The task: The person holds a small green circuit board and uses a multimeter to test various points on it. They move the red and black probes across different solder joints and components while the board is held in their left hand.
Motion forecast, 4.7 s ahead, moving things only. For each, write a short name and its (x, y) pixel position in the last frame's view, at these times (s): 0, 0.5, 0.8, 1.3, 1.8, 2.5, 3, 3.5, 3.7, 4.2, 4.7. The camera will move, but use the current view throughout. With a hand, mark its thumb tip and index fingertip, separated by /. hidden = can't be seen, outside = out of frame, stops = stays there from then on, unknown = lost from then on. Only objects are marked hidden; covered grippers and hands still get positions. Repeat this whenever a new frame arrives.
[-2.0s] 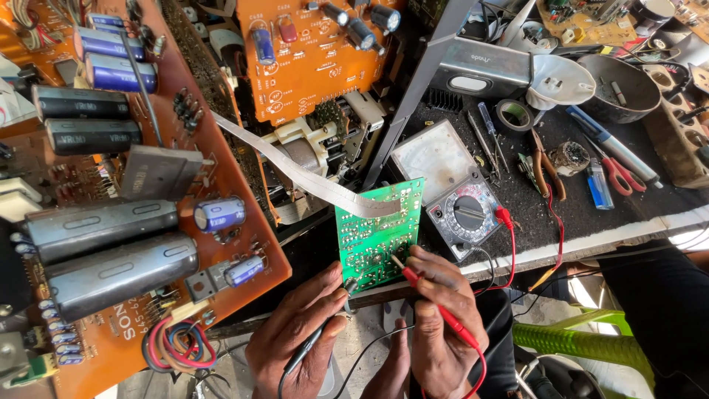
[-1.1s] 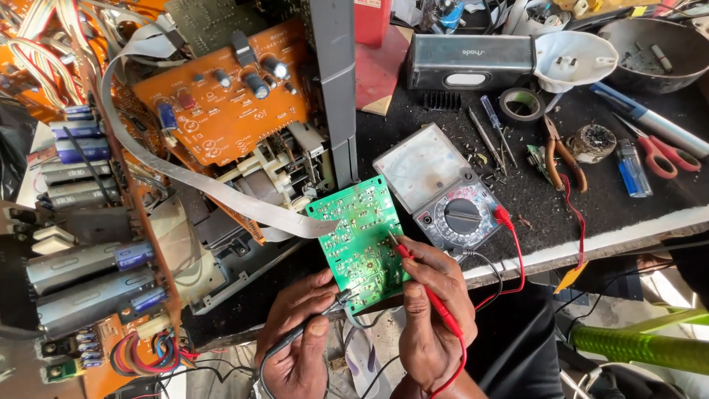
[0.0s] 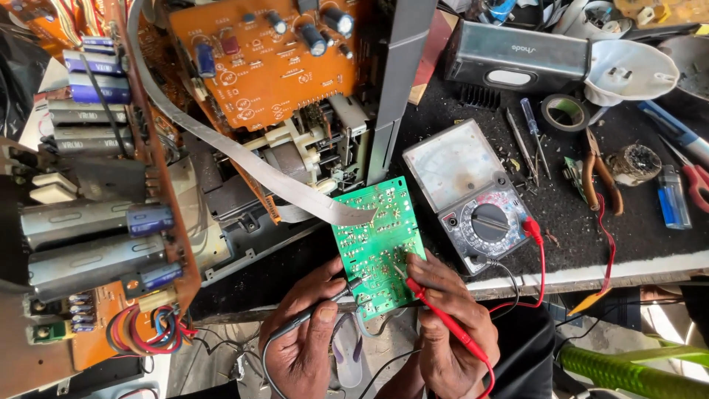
small green circuit board: (380, 247) (379, 245) (378, 244) (377, 246) (368, 245) (367, 245) (364, 245) (371, 247) stops
red multimeter probe: (445, 319) (431, 324) (429, 324) (421, 324) (413, 325) (422, 325) (416, 329) (414, 336) stops
black multimeter probe: (314, 309) (308, 308) (306, 309) (304, 313) (297, 317) (295, 317) (296, 320) (301, 325) (304, 326) (302, 328) (298, 330)
left hand: (327, 304)/(341, 286) (321, 303)/(335, 288) (319, 305)/(331, 287) (317, 305)/(333, 290) (311, 310)/(331, 288) (310, 310)/(332, 288) (313, 311)/(332, 293) (319, 316)/(343, 297) (322, 317)/(346, 301) (319, 320)/(343, 301) (318, 321)/(341, 304)
right hand: (430, 320)/(428, 299) (412, 327)/(411, 307) (412, 327)/(405, 304) (403, 327)/(401, 305) (394, 325)/(397, 306) (410, 325)/(405, 309) (402, 331)/(400, 314) (399, 334)/(398, 321) stops

